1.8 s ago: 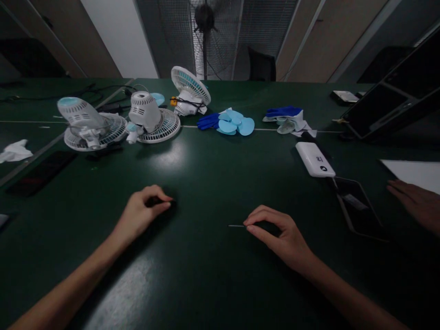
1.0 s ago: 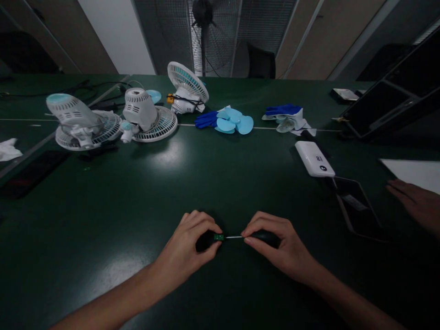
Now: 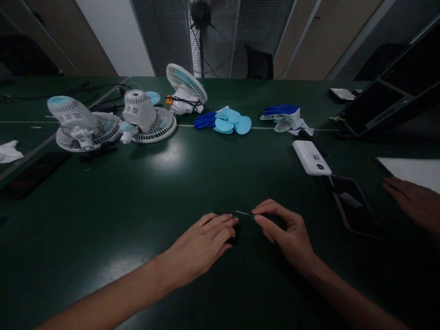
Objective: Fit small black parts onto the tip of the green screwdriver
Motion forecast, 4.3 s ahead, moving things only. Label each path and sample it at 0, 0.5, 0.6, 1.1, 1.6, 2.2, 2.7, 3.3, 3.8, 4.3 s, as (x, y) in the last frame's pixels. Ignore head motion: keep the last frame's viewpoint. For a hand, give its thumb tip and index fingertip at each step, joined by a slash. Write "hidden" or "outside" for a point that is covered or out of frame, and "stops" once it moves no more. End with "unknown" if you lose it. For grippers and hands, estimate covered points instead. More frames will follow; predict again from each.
green screwdriver: (263, 217) (262, 219) (261, 218) (261, 220) (260, 220) (260, 219) (260, 220) (259, 220) (256, 224) (256, 230)
small black part with green piece: (234, 236) (85, 177) (82, 177) (84, 177) (85, 177) (85, 175) (85, 176) (86, 179) (167, 201) (220, 231)
left hand: (226, 244)/(233, 239) (94, 188)/(89, 176) (86, 189)/(80, 178) (78, 186)/(80, 176) (76, 180)/(66, 173) (88, 181)/(78, 172) (86, 183)/(79, 174) (84, 184)/(78, 179) (166, 203)/(165, 199) (216, 236)/(227, 224)
right hand: (257, 218)/(254, 216) (257, 219)/(252, 216) (257, 219)/(252, 216) (255, 219)/(251, 217) (255, 219)/(250, 217) (255, 219)/(250, 217) (254, 220)/(250, 217) (254, 220)/(249, 218) (249, 224)/(245, 222) (249, 229)/(246, 231)

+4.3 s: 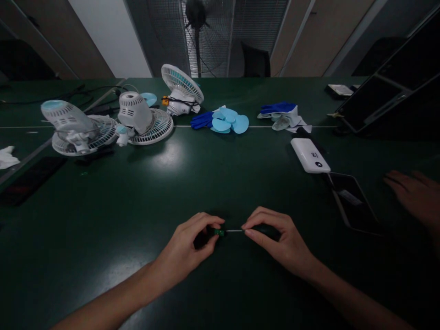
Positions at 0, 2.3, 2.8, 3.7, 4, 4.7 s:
small black part with green piece: (217, 233) (80, 183) (81, 185) (82, 179) (83, 179) (135, 183)
left hand: (215, 237)/(225, 225) (76, 192)/(69, 191) unknown

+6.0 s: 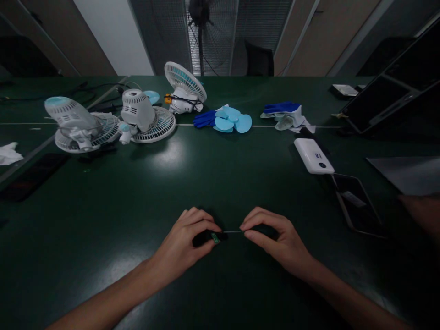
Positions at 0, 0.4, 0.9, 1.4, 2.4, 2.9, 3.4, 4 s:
small black part with green piece: (215, 237) (214, 238) (212, 237) (159, 186) (80, 180) (80, 180) (81, 176) (85, 175)
left hand: (213, 241)/(221, 235) (213, 240)/(222, 234) (217, 242)/(224, 234) (147, 194)/(154, 183) (71, 179)/(65, 171) unknown

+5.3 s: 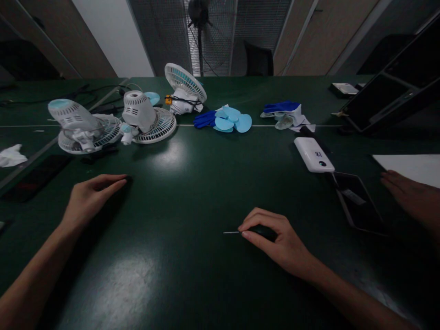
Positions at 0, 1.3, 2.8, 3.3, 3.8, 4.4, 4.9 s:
small black part with green piece: (128, 179) (212, 233) (90, 180) stops
left hand: (127, 184)/(125, 177) (219, 239)/(223, 232) unknown

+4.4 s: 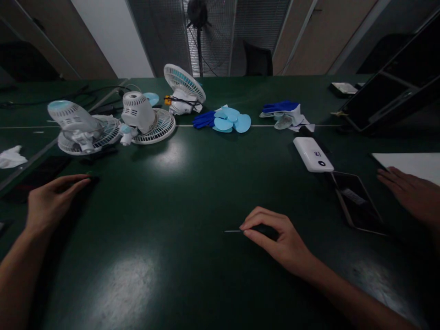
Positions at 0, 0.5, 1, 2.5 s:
small black part with green piece: (90, 178) (91, 179) (91, 181) (215, 229)
left hand: (91, 184)/(85, 178) (93, 183)/(87, 177) (93, 181)/(85, 178) (218, 236)/(225, 225)

